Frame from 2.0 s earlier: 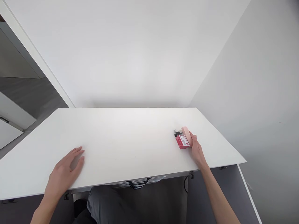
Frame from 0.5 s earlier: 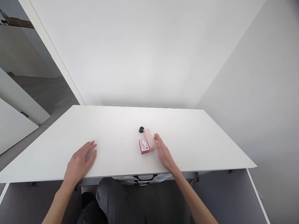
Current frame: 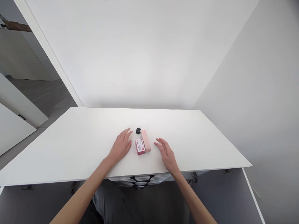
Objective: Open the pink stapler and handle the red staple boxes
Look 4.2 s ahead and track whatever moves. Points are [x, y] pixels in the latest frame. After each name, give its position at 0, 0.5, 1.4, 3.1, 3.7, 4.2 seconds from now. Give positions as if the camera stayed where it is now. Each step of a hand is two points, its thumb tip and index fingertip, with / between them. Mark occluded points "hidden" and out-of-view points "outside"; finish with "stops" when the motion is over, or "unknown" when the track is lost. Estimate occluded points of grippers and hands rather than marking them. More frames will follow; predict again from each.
black staple remover: [139, 131] [125, 130] [80, 132] stops
red and white staple box: [141, 146] [141, 146] [141, 146] hidden [68, 148] [68, 148]
red and white staple box: [140, 148] [140, 148] [140, 148] [140, 148] [74, 145] [80, 145]
left hand: [130, 140]/[133, 132] [124, 131]/[126, 129] [138, 159]/[137, 139] unknown
right hand: [160, 144]/[157, 138] [159, 145]/[157, 140] [156, 149]/[155, 144] [157, 149]/[155, 147] stops

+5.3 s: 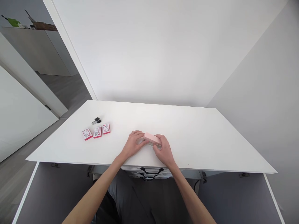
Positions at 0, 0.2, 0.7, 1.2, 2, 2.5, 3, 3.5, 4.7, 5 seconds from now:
pink stapler: [152, 139] [152, 141] [152, 141] [154, 143] [153, 143] [154, 143] [153, 143] [153, 145] stops
left hand: [148, 141]/[148, 137] [149, 143]/[148, 141] [150, 144]/[149, 143] [153, 149]/[151, 147] [153, 148]/[153, 147] [153, 148]/[152, 147] [153, 146]/[152, 149] [153, 146]/[153, 149] [133, 134]/[131, 138] [133, 135]/[132, 137]

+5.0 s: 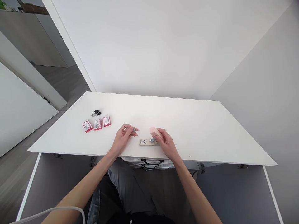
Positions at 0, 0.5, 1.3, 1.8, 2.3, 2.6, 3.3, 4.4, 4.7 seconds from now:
pink stapler: [153, 138] [152, 137] [151, 137] [145, 128] [125, 119] [112, 114] [115, 114] stops
red and white staple box: [107, 121] [107, 121] [107, 121] [107, 121] [107, 121] [107, 121] [107, 121] [107, 121] [113, 125]
strip of metal staples: [135, 129] [134, 129] [133, 130] hidden hidden hidden [131, 130] [153, 139] [153, 140]
left hand: [133, 127]/[132, 129] [132, 127]/[131, 128] [131, 127]/[130, 128] [131, 128]/[130, 129] [123, 128]/[123, 130] [117, 127]/[118, 130] [127, 128]/[124, 126] [111, 123]/[106, 123] [114, 130]/[109, 127]
right hand: [155, 135]/[154, 132] [154, 136]/[153, 133] [153, 137]/[152, 134] [149, 132]/[149, 121] unknown

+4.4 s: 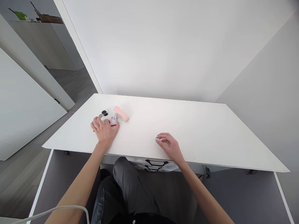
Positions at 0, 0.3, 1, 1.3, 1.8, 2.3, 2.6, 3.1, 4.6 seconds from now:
red and white staple box: [114, 121] [119, 125] [147, 139] [148, 141] [149, 144] [150, 143] [150, 142] [151, 142] [150, 144]
strip of metal staples: [157, 139] [157, 140] [157, 141] [157, 143] [157, 141] [147, 142] hidden hidden hidden
left hand: [118, 123]/[112, 123] [121, 130]/[116, 126] [144, 144]/[144, 137] [146, 145]/[145, 138] [147, 149]/[148, 139] [144, 143]/[145, 138] [141, 141]/[143, 137] [143, 141]/[143, 137] [148, 148]/[147, 140]
right hand: [158, 140]/[156, 139] [158, 141]/[156, 139] [157, 143]/[155, 141] [156, 145]/[154, 143] [156, 142]/[155, 140] [147, 144]/[145, 142] [146, 143]/[144, 140] [153, 145]/[151, 138] [155, 147]/[153, 143]

